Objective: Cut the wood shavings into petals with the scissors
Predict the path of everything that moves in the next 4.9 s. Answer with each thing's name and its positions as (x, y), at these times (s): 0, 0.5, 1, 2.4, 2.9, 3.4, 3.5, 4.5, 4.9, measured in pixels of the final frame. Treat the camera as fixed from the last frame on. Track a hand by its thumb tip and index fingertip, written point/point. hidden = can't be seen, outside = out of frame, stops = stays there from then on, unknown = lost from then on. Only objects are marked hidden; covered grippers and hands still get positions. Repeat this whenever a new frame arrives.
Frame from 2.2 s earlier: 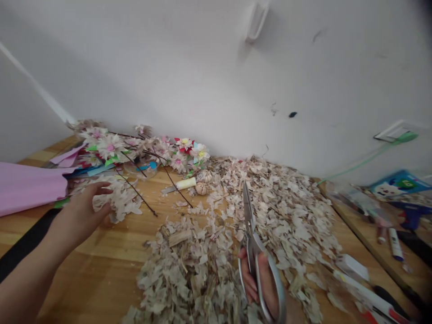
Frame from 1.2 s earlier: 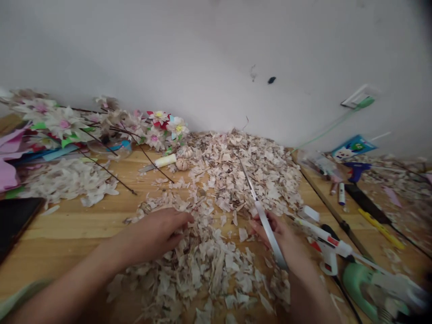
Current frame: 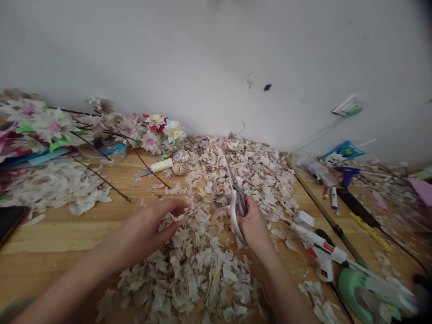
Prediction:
silver scissors: (235, 190) (232, 198) (239, 198) (250, 197) (224, 202) (220, 199) (220, 199) (223, 204) (227, 201)
pale wood shaving: hidden (207, 216) (207, 216) (223, 212) (199, 217) (198, 217) (198, 218) (199, 239) (195, 210)
left hand: (182, 220)/(188, 208) (203, 222)/(198, 205) (196, 229)/(196, 202) (193, 223)/(190, 197) (194, 217)/(188, 195) (194, 209)/(183, 192) (193, 209)/(182, 192) (207, 232)/(206, 218) (200, 211)/(189, 199)
right hand: (230, 208)/(235, 205) (211, 215)/(225, 207) (213, 213)/(224, 206) (225, 206)/(236, 203) (201, 228)/(215, 213) unknown

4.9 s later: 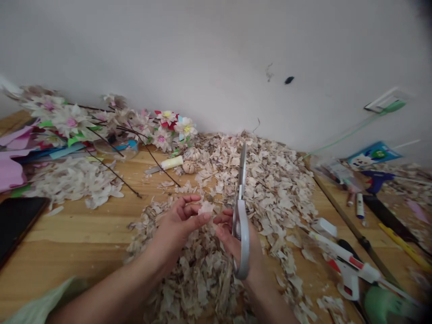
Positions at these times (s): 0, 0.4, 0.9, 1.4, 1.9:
pale wood shaving: (206, 211) (207, 214) (207, 219) (212, 224) (211, 220)
left hand: (212, 212)/(200, 199) (216, 215)/(205, 204) (219, 219)/(207, 206) (215, 213)/(207, 204) (208, 215)/(205, 199)
right hand: (213, 225)/(225, 214) (214, 225)/(224, 215) (217, 224)/(222, 216) (223, 222)/(225, 214) unknown

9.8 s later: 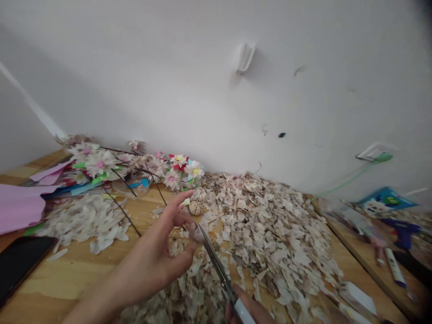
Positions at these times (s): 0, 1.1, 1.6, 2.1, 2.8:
silver scissors: hidden (248, 262) hidden hidden (295, 274)
pale wood shaving: (194, 233) hidden hidden (236, 280) (241, 276)
left hand: (192, 240)/(193, 193) (209, 314)/(244, 254) (227, 294)/(218, 235) (230, 285)/(222, 239) (235, 272)/(221, 252)

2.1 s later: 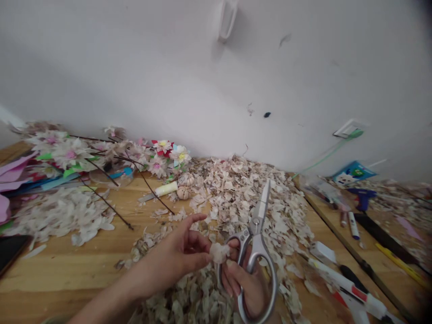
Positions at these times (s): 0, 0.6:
left hand: (214, 258)/(207, 219) (219, 246)/(207, 230)

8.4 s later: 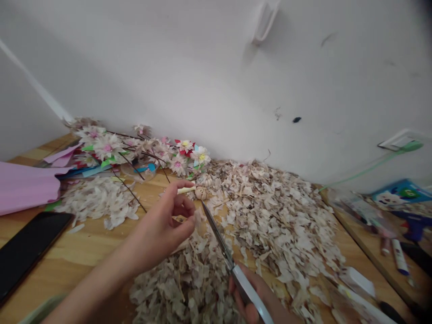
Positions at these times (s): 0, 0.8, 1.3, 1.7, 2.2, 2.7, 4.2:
silver scissors: (232, 264) (249, 248) (258, 239) (261, 235) (250, 234) (266, 247) (270, 246)
left hand: (198, 216)/(196, 188) (111, 202)/(110, 186) (114, 192)/(105, 181) (137, 200)/(133, 187) (184, 220)/(183, 204) (227, 286)/(222, 240) (222, 257)/(217, 235)

